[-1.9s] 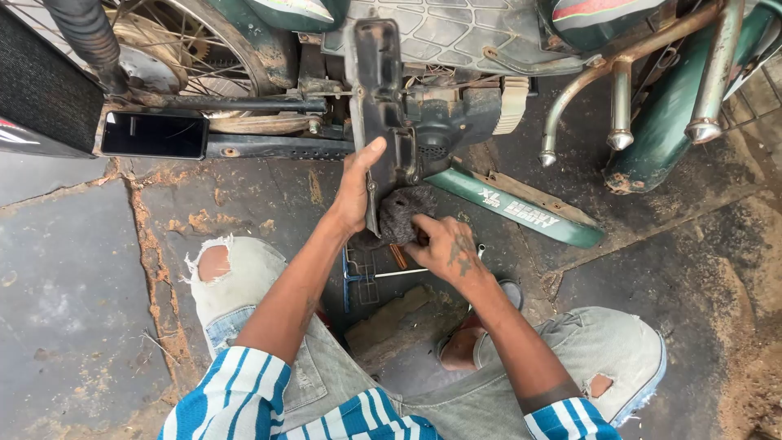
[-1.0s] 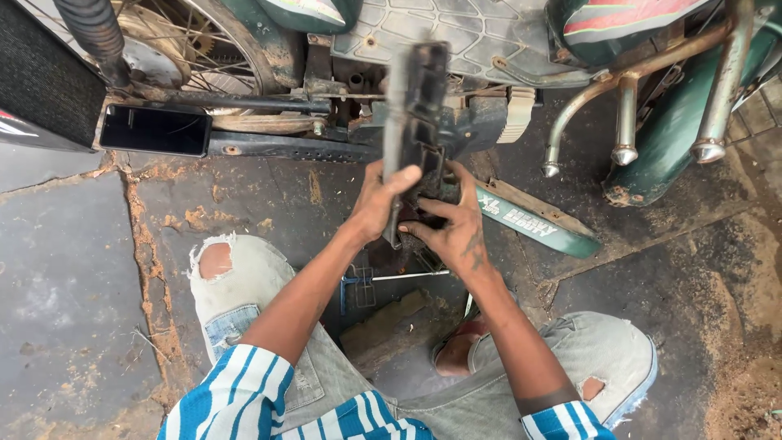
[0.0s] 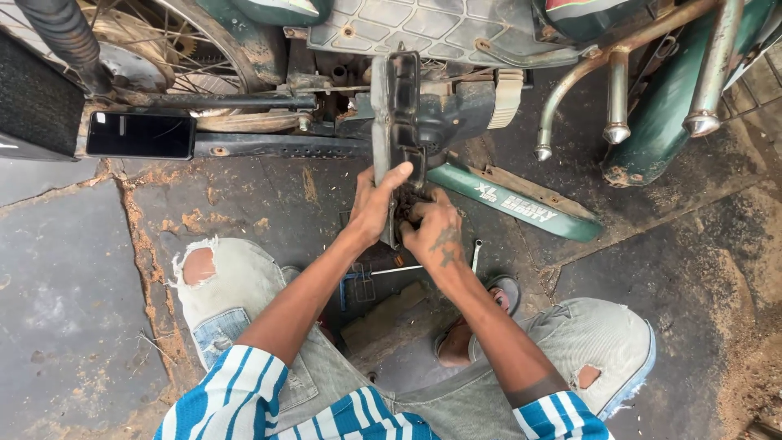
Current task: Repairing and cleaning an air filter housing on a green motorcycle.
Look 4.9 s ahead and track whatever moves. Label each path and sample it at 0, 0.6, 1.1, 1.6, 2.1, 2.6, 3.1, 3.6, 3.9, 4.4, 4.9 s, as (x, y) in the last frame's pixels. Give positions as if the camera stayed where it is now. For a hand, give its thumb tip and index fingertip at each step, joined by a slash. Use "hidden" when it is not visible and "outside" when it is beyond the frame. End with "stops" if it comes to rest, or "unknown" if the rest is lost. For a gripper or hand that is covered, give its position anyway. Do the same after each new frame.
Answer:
black plastic air filter housing cover: (398, 141) (363, 114) (372, 117) (399, 126) (291, 92) (292, 109) (308, 91) (317, 87) (334, 85) (348, 94) (323, 92)
dark cleaning rag: (413, 210) (466, 186) (402, 194) (405, 208) (369, 363) stops
orange-handled screwdriver: (398, 259) (398, 259) (398, 259) (398, 259) (398, 259) (367, 245) (370, 224) (426, 193) (411, 191) (320, 201) (297, 235)
left hand: (405, 170)/(409, 173) (372, 160)/(369, 154) (381, 155)/(371, 147) (415, 163)/(397, 143) (269, 110)/(325, 107) (303, 126)/(290, 117) (303, 134)/(321, 111) (336, 132)/(323, 115) (349, 143)/(340, 117) (363, 152)/(347, 123) (334, 141)/(345, 136)
right hand: (406, 225)/(411, 217) (530, 151)/(540, 160) (382, 216)/(389, 203) (402, 204)/(402, 191) (394, 253)/(399, 237) (399, 267)/(409, 259) (418, 217)/(423, 212) (525, 187)/(526, 180) (494, 198)/(496, 187) (437, 228)/(425, 197) (431, 230)/(422, 209)

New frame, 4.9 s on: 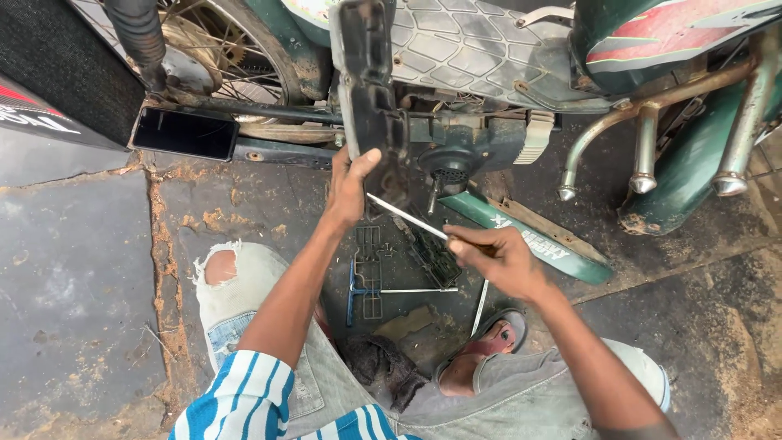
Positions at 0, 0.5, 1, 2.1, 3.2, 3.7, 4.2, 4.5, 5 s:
black plastic air filter housing cover: (368, 108) (374, 102) (381, 108) (369, 104) (367, 105) (384, 112) (405, 118) (404, 118) (409, 128)
orange-handled screwdriver: (442, 236) (448, 232) (457, 230) (442, 235) (453, 230) (444, 230) (465, 231) (467, 229) (465, 241)
left hand: (373, 154)/(380, 150) (383, 156)/(379, 143) (388, 164)/(373, 142) (385, 148)/(368, 134) (378, 147)/(352, 142) (395, 157)/(379, 144) (409, 170)/(386, 134) (408, 162)/(387, 148) (406, 180)/(398, 156)
right hand: (456, 250)/(448, 229) (456, 245)/(456, 222) (463, 243)/(462, 223) (454, 246)/(450, 223) (454, 240)/(451, 219) (470, 247)/(456, 222) (476, 247)/(464, 225) (477, 251)/(451, 227) (455, 253)/(452, 235)

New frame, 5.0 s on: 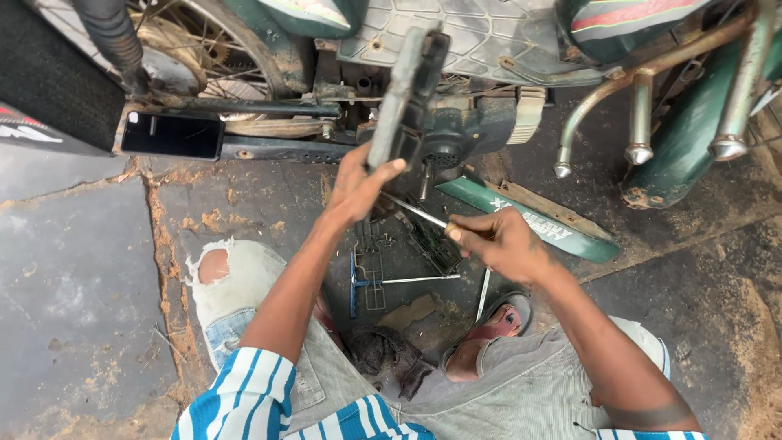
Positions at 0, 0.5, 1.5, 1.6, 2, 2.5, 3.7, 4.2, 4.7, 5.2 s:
black plastic air filter housing cover: (401, 116) (354, 107) (392, 110) (391, 109) (385, 101) (361, 98) (373, 113) (343, 88) (356, 91) (362, 93)
orange-handled screwdriver: (446, 226) (448, 213) (453, 220) (454, 216) (448, 220) (447, 212) (449, 217) (449, 209) stops
left hand: (400, 169)/(393, 146) (355, 131)/(370, 141) (397, 167)/(392, 146) (396, 164)/(392, 147) (393, 157)/(389, 143) (368, 141)/(369, 140) (389, 172)/(371, 142) (364, 141)/(361, 127) (375, 143)/(370, 131) (376, 137)/(372, 131)
right hand: (455, 240)/(451, 222) (476, 242)/(454, 219) (461, 232)/(458, 219) (457, 232)/(454, 221) (457, 234)/(455, 220) (474, 237)/(452, 218) (459, 227)/(456, 219) (460, 232)/(458, 208) (455, 237)/(447, 213) (474, 238)/(443, 215)

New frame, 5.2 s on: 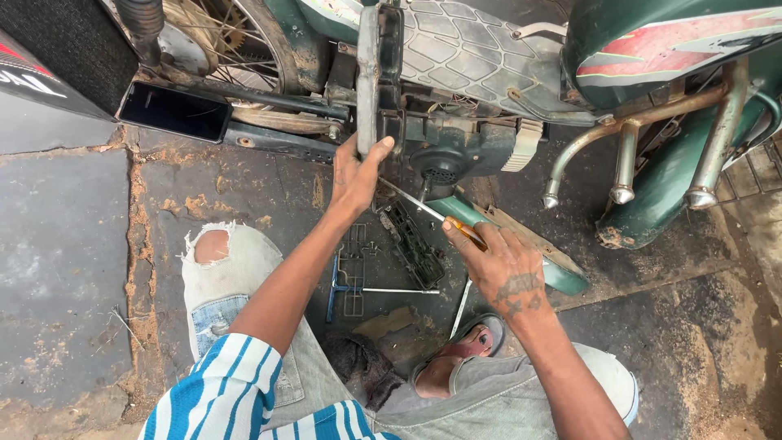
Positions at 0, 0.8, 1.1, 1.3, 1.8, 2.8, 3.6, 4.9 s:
black plastic air filter housing cover: (380, 98) (384, 98) (388, 96) (383, 102) (384, 98) (356, 97) (370, 99) (382, 104)
left hand: (389, 140)/(382, 135) (393, 146)/(381, 134) (391, 147)/(386, 140) (380, 142)/(388, 138) (389, 145)/(383, 132) (355, 123)/(365, 131) (366, 129)/(363, 133) (381, 140)/(384, 141)
right hand: (471, 250)/(445, 223) (459, 241)/(458, 224) (453, 239)/(456, 217) (464, 236)/(465, 218) (457, 237)/(464, 219) (444, 253)/(445, 230) (454, 248)/(456, 227) (454, 246)/(456, 227)

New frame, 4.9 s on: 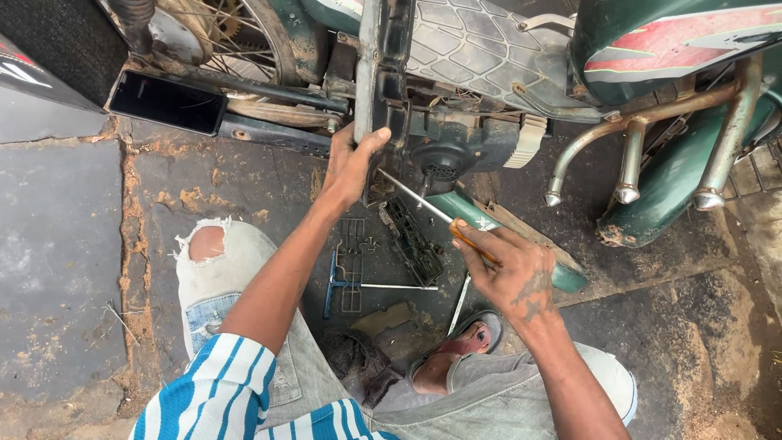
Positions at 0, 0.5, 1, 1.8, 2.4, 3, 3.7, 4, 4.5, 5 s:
black plastic air filter housing cover: (384, 95) (379, 86) (425, 122) (400, 183) (358, 103) (362, 74) (396, 70) (418, 105) (407, 108) (369, 103)
dark cleaning rag: (359, 364) (359, 364) (359, 364) (359, 364) (359, 364) (360, 359) (388, 133) (405, 197) (458, 181) (743, 142)
orange-handled screwdriver: (448, 220) (445, 223) (516, 203) (513, 232) (404, 279) (398, 311) stops
left hand: (383, 133)/(385, 134) (384, 145)/(381, 137) (408, 172)/(367, 85) (374, 206)/(397, 152) (327, 131)/(370, 118) (364, 118)/(380, 121) (382, 123)/(377, 116) (423, 154)/(405, 121) (406, 139)/(404, 129) (371, 132)/(367, 125)
right hand: (458, 244)/(460, 224) (448, 243)/(453, 229) (515, 220)/(524, 202) (512, 235)/(521, 220) (415, 288)/(419, 275) (356, 371)/(349, 352) (413, 171)/(420, 154) (402, 209)/(396, 186) (490, 162)/(490, 161) outside

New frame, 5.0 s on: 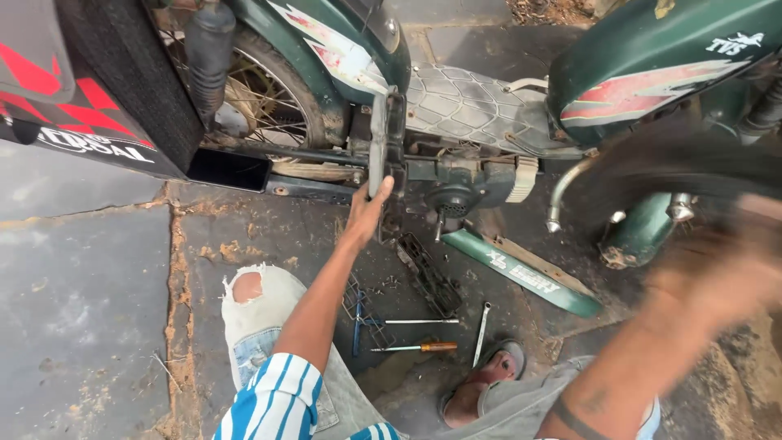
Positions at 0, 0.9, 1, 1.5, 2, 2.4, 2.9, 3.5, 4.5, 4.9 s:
black plastic air filter housing cover: (386, 159) (394, 163) (384, 156) (374, 190) (363, 161) (351, 230) (353, 268) (358, 289) stops
dark cleaning rag: (672, 171) (404, 263) (412, 386) (390, 376) (390, 376) (390, 376) (390, 376) (390, 376) (432, 191) (384, 233)
wire grid filter frame: (365, 313) (365, 313) (365, 313) (361, 317) (389, 280) (461, 235) (462, 245) (466, 258) (386, 184) (363, 184)
left hand: (389, 181)/(382, 178) (391, 182)/(385, 184) (384, 178)/(371, 179) (353, 177)/(384, 183) (352, 167)/(373, 174) (359, 239)/(343, 240) (363, 266)/(336, 267) (446, 245)/(456, 252) (368, 197)/(393, 190) (340, 187)/(374, 177)
right hand: (750, 220)/(740, 236) (407, 379)/(405, 366) (409, 385)/(406, 375) (383, 347)/(394, 340) (394, 294)/(399, 286) (492, 254)/(496, 248) (493, 261)/(495, 258) (478, 260)/(486, 253) (433, 208)/(437, 193) (393, 268)/(376, 246)

